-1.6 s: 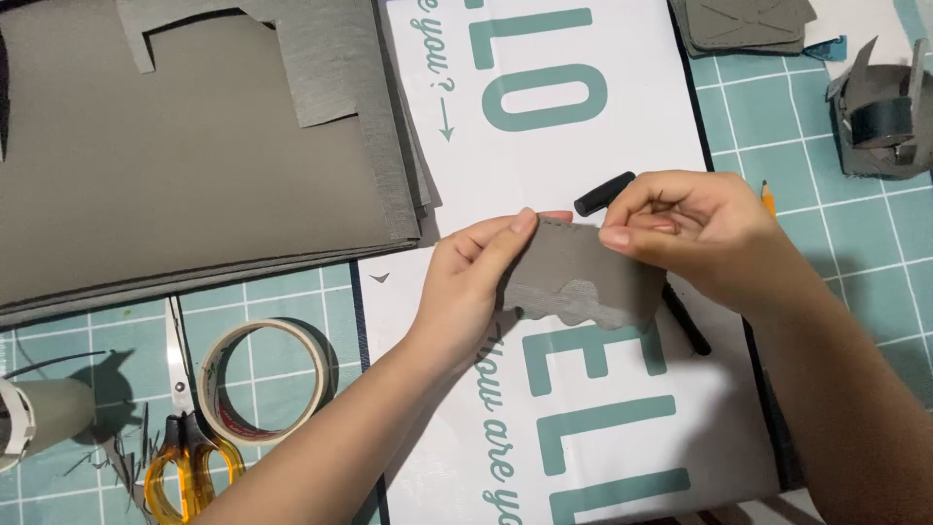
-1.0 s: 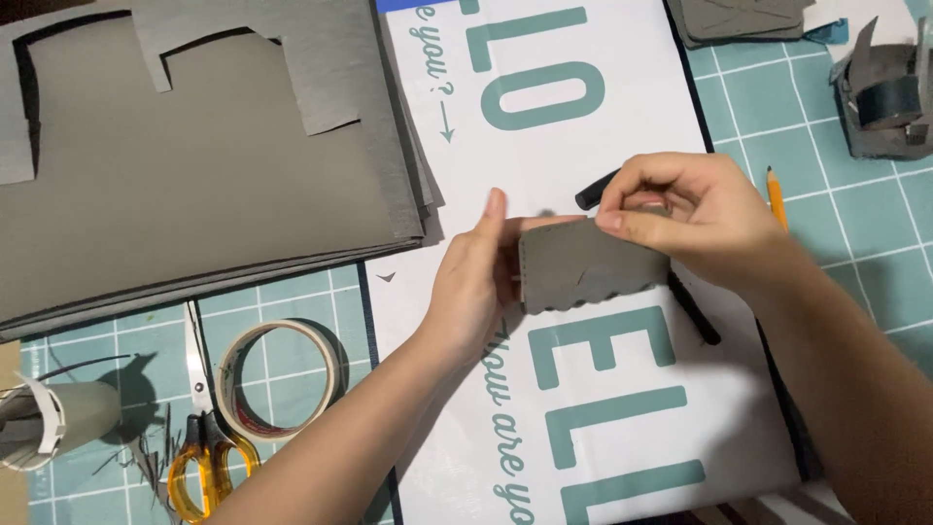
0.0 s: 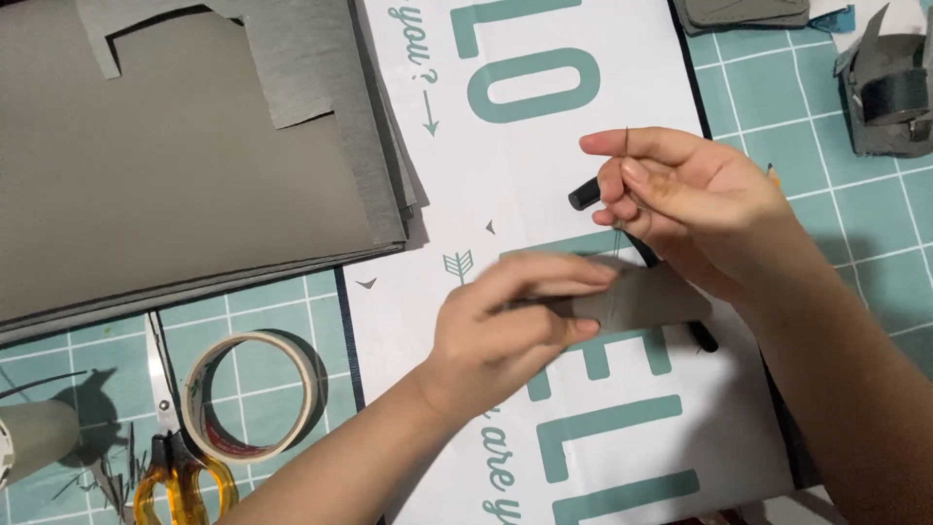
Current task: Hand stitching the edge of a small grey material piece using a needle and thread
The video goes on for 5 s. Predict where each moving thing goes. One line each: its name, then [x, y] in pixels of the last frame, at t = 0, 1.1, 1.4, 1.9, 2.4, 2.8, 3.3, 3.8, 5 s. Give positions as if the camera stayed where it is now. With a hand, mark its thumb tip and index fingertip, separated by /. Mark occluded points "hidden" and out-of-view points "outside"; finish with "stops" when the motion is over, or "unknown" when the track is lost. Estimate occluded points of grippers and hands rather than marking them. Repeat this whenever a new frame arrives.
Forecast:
grey scalloped-edge material piece: [627, 299] [586, 275] [582, 282] [559, 269] [562, 270] [562, 266] [570, 258] [561, 241] [615, 297]
sewing needle with thread: [627, 190] [612, 221] [605, 199] [587, 230] [577, 232] [580, 230] [570, 240] [598, 233] [639, 332]
left hand: [590, 323]/[575, 339] [571, 255]/[569, 240] [555, 238]/[571, 246] [540, 231]/[536, 247] [535, 229]/[539, 244] [547, 242]/[546, 237] [542, 269]/[553, 269] [530, 231]/[519, 228] [568, 343]/[558, 398]
right hand: [629, 177]/[586, 149] [623, 199]/[615, 195] [610, 195]/[613, 214] [597, 234]/[619, 227] [591, 239]/[606, 231] [592, 237]/[607, 239] [590, 246]/[602, 249] [612, 249]/[627, 252] [677, 260]/[647, 313]

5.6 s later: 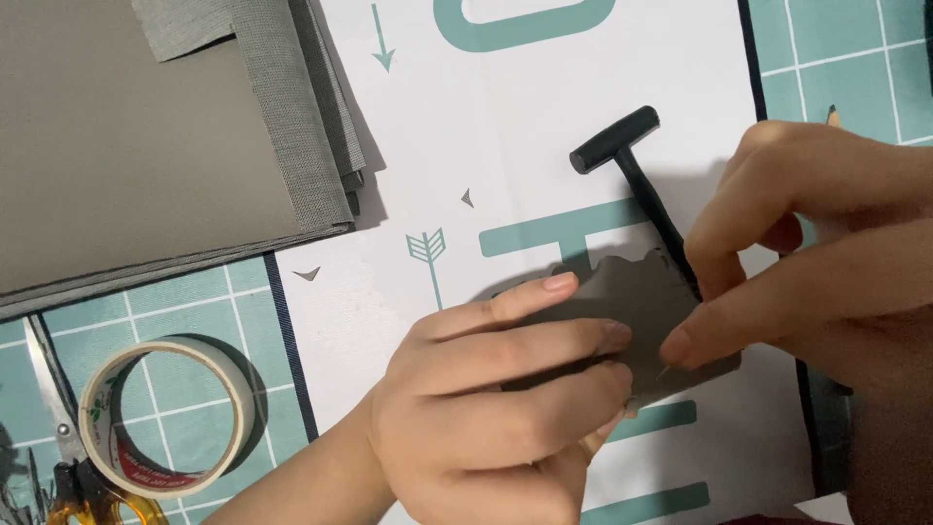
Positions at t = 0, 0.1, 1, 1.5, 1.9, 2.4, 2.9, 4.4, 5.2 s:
grey scalloped-edge material piece: [636, 324] [636, 324] [617, 348] [593, 305] [597, 290] [586, 290] [585, 318] [571, 259] [575, 261]
sewing needle with thread: [663, 370] [664, 370] [595, 253] [583, 228] [573, 207] [569, 215] hidden [607, 217] [593, 220]
left hand: [585, 383]/[535, 466] [607, 393]/[527, 467] [564, 271]/[568, 263] [548, 228]/[550, 228] [553, 227]/[553, 231] [560, 237]/[570, 234] [570, 260]/[581, 258] [522, 228]/[525, 213] [531, 231]/[541, 209]
right hand: [720, 269]/[668, 342] [723, 271]/[665, 347] [611, 261]/[623, 259] [592, 241]/[581, 213] [615, 205]/[589, 132] [572, 244]/[587, 223] [706, 197]/[638, 276] [627, 223]/[653, 222] [611, 234]/[649, 227]

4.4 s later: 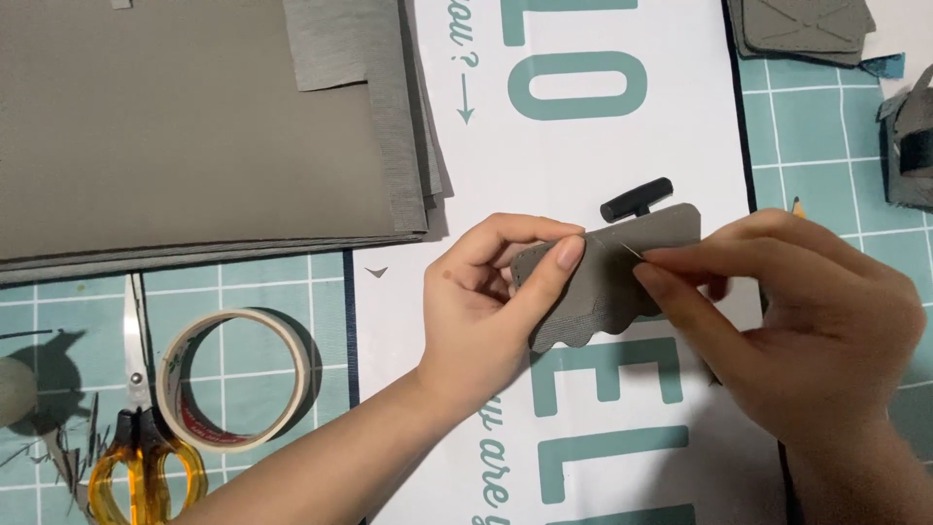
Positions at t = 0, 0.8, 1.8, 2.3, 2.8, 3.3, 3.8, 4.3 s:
grey scalloped-edge material piece: [605, 277] [607, 280] [607, 276] [630, 252] [625, 251] [614, 241] [618, 247] [616, 265]
sewing needle with thread: [633, 251] [621, 253] [615, 253] [621, 265] [611, 266] [613, 256] [620, 265] [619, 271]
left hand: [571, 249]/[573, 239] [576, 252]/[584, 239] [574, 251]/[585, 240] [584, 285]/[600, 276] [570, 274]/[581, 284] [578, 273]/[570, 274] [589, 281]/[581, 286] [601, 295]/[593, 292]
right hand: [647, 257]/[668, 258] [634, 266]/[664, 262] [635, 262]/[658, 263] [634, 278]/[647, 276] [627, 280]/[625, 277] [628, 268]/[674, 238] [617, 280]/[646, 257] [635, 256]/[638, 270]

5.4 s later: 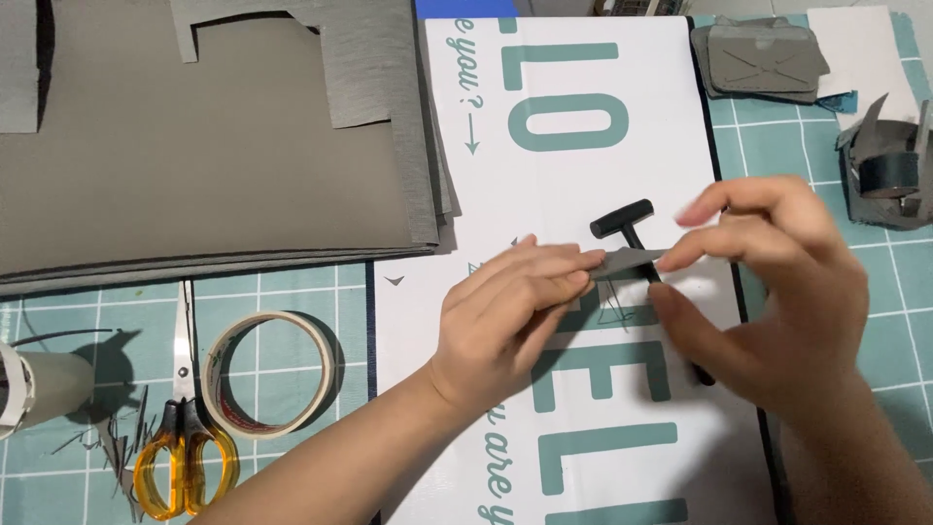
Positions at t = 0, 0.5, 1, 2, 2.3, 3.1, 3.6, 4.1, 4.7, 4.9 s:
grey scalloped-edge material piece: [609, 267] [601, 247] [615, 266] [647, 347] [646, 347] [635, 336] [647, 358] [646, 332] [623, 304] [622, 304]
sewing needle with thread: [614, 299] [606, 289] [594, 239] [676, 207] [700, 197] [695, 181] [710, 171] [674, 220] [636, 273] [632, 270]
left hand: [574, 290]/[578, 293] [564, 277]/[567, 290] [575, 285]/[578, 304] [633, 354]/[636, 342] [618, 315]/[611, 304] [609, 296]/[603, 288] [634, 326]/[634, 310] [622, 312]/[629, 284] [601, 284]/[594, 269] [600, 285]/[592, 270]
right hand: [655, 275]/[672, 262] [609, 310]/[631, 323] [614, 278]/[616, 288] [682, 214]/[682, 216] [685, 207]/[694, 219] [685, 195]/[687, 215] [697, 183]/[691, 187] [704, 209]/[692, 190] [656, 263]/[665, 264] [650, 270]/[663, 264]

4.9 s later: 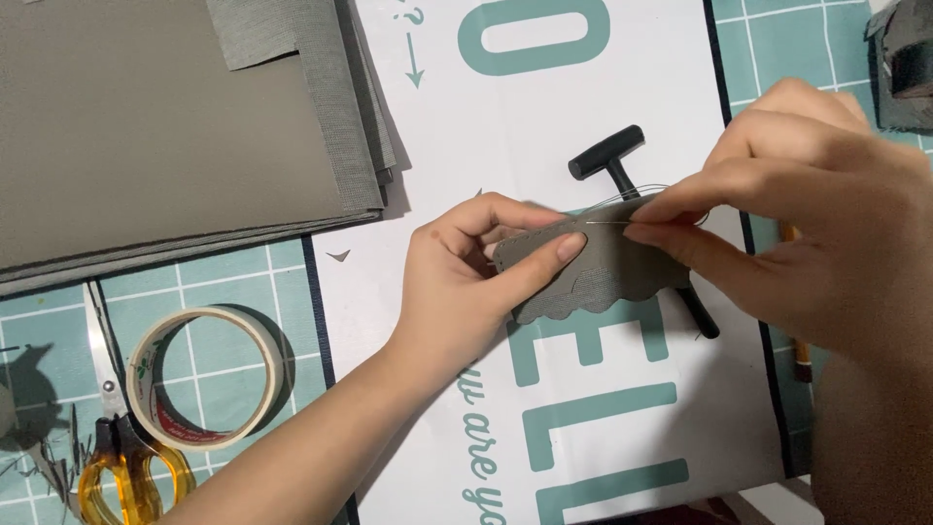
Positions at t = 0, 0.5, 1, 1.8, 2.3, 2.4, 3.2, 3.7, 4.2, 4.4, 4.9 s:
grey scalloped-edge material piece: [598, 265] [596, 267] [590, 258] [579, 230] [561, 219] [562, 225] [603, 319] [623, 319] [642, 313] [641, 345] [635, 356]
sewing needle with thread: [608, 223] [606, 220] [600, 223] [582, 239] [564, 204] [569, 205] [651, 241] [602, 116] [676, 304] [723, 423] [670, 442]
left hand: [570, 245]/[559, 227] [572, 249]/[558, 230] [571, 249]/[559, 233] [558, 274]/[553, 275] [545, 233]/[535, 218] [545, 229]/[535, 214] [582, 272]/[560, 268] [589, 294]/[599, 210] [546, 367]/[612, 334] [593, 417]/[628, 399] [570, 427]/[631, 422]
right hand: [630, 220]/[645, 213] [629, 226]/[643, 211] [622, 225]/[641, 221] [620, 206]/[605, 234] [578, 219]/[609, 215] [589, 214]/[608, 225] [684, 245]/[738, 256] [634, 150]/[624, 171] [724, 264]/[706, 250] [753, 396]/[727, 379] [739, 439]/[766, 387]

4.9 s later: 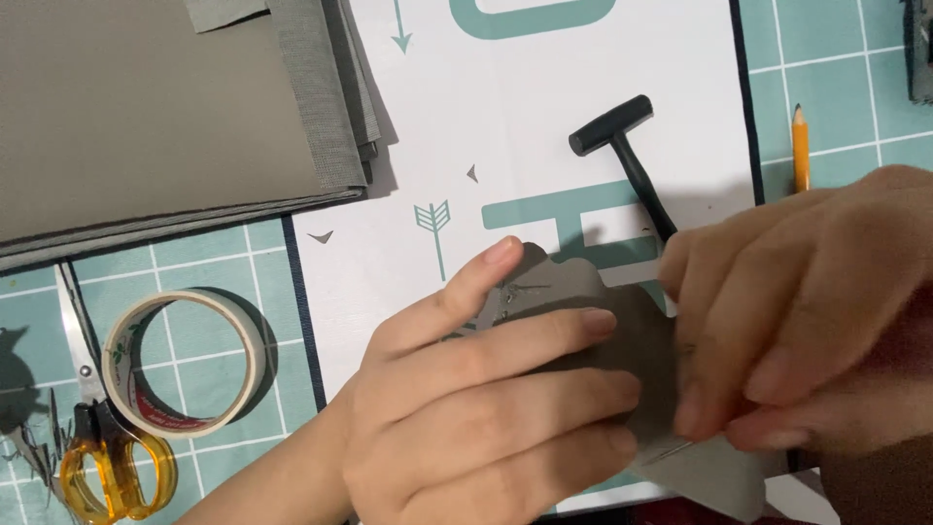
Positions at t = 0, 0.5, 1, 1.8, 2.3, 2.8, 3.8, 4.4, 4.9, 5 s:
grey scalloped-edge material piece: [634, 357] [610, 353] [609, 353] [675, 389] [649, 345] [641, 334] [607, 288] [569, 295] [563, 301] [568, 310]
sewing needle with thread: [671, 452] [647, 437] [647, 439] [667, 378] [661, 290] [634, 292] [590, 272] [572, 228] [573, 228] [577, 237]
left hand: [557, 441]/[628, 429] [574, 440]/[632, 434] [578, 436]/[635, 433] [581, 393]/[636, 373] [600, 328]/[606, 325] [593, 321]/[588, 312] [569, 277]/[566, 268] [561, 246]/[566, 248] [553, 234]/[555, 245] [564, 242]/[562, 253]
right hand: [749, 451]/[785, 397] [704, 414]/[717, 370] [708, 421]/[720, 373] [702, 339]/[726, 256] [665, 267]/[697, 225] [632, 272]/[658, 232] [658, 205]/[662, 235] [611, 203]/[589, 241] [614, 179]/[586, 254] [632, 171]/[611, 258]

